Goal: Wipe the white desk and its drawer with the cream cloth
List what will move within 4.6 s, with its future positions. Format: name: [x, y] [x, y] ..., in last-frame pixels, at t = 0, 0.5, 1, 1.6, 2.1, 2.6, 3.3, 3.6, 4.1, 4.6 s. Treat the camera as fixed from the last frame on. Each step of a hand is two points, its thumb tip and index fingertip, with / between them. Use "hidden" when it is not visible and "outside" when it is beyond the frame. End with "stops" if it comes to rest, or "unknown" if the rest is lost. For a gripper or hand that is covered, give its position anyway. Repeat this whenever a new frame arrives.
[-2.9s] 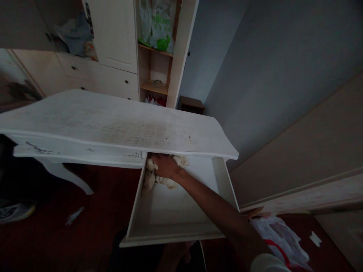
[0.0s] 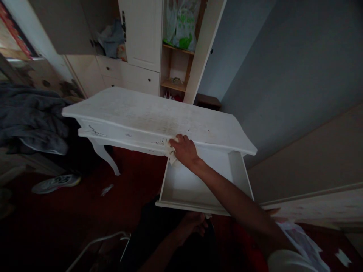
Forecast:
cream cloth: [174, 150] [233, 163] [264, 162] [278, 166] [286, 161] [239, 129] [229, 133] stops
white desk drawer: [205, 181] [201, 178] [198, 180] [200, 180] [203, 175] [206, 168] [204, 160] [204, 155] [205, 151] [204, 151]
left hand: [204, 215]/[206, 223] [201, 214]/[204, 220] [203, 213]/[205, 217] [207, 210]/[208, 217] [210, 200]/[210, 211] [211, 183]/[211, 191] [206, 170]/[206, 177] [206, 159]/[206, 167] [206, 149]/[206, 157] [206, 145]/[206, 154]
right hand: [176, 147]/[170, 144] [241, 156]/[234, 145] [276, 163]/[279, 155] [288, 165]/[295, 155] [297, 158]/[306, 150] [243, 126]/[247, 115] [227, 127]/[230, 120] stops

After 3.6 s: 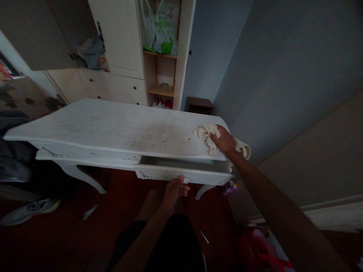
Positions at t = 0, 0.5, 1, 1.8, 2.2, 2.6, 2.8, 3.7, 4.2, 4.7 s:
cream cloth: [213, 139] [212, 139] [213, 139] [214, 139] [213, 140] [212, 140] [212, 140] [194, 164] [184, 179] [147, 176]
left hand: [184, 176]/[187, 184] [185, 163]/[189, 171] [186, 158]/[189, 167] [180, 165]/[179, 164] [180, 165]/[178, 164] [157, 164]/[160, 162] [133, 137]/[136, 138] [126, 128]/[128, 129] stops

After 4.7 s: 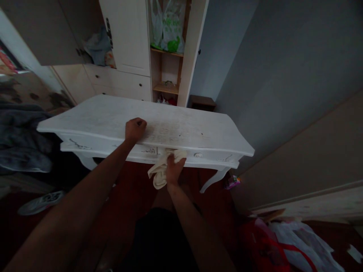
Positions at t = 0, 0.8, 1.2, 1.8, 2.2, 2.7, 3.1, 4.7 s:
cream cloth: [163, 167] [175, 168] [169, 170] [180, 176] [182, 168] [208, 173] [215, 180] [218, 177]
right hand: [173, 155]/[179, 154] [167, 165]/[161, 154] [164, 165]/[162, 152] [175, 171]/[173, 158] [182, 166]/[183, 151] [206, 165]/[205, 153] [213, 173]/[210, 163] [220, 168]/[228, 163]

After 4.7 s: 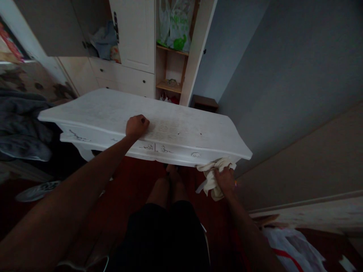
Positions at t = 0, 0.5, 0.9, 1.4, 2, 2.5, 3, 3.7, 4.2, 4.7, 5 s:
cream cloth: [214, 178] [184, 176] [175, 176] [160, 176] [162, 174] [163, 168] [172, 173] [217, 181] [245, 131] [192, 126] [192, 127]
right hand: [217, 168]/[225, 164] [189, 166]/[196, 161] unknown

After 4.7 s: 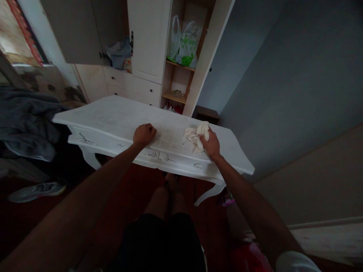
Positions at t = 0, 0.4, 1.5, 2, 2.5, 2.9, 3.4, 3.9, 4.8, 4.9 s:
right hand: [202, 134]/[207, 127] [203, 141]/[207, 125] [237, 142]/[233, 150] [232, 147]/[232, 150] stops

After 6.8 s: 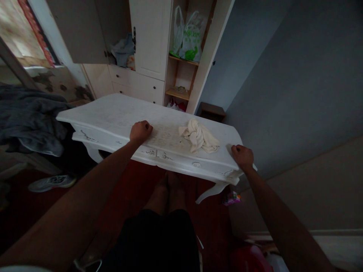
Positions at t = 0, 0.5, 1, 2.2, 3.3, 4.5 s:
white desk drawer: [195, 165] [195, 165] [195, 165] [195, 166] [195, 177] [193, 194]
right hand: [233, 146]/[233, 151] [235, 146]/[235, 154] [212, 175]/[212, 184] [197, 163]/[195, 165] [195, 187]/[190, 191] [193, 230]/[184, 237]

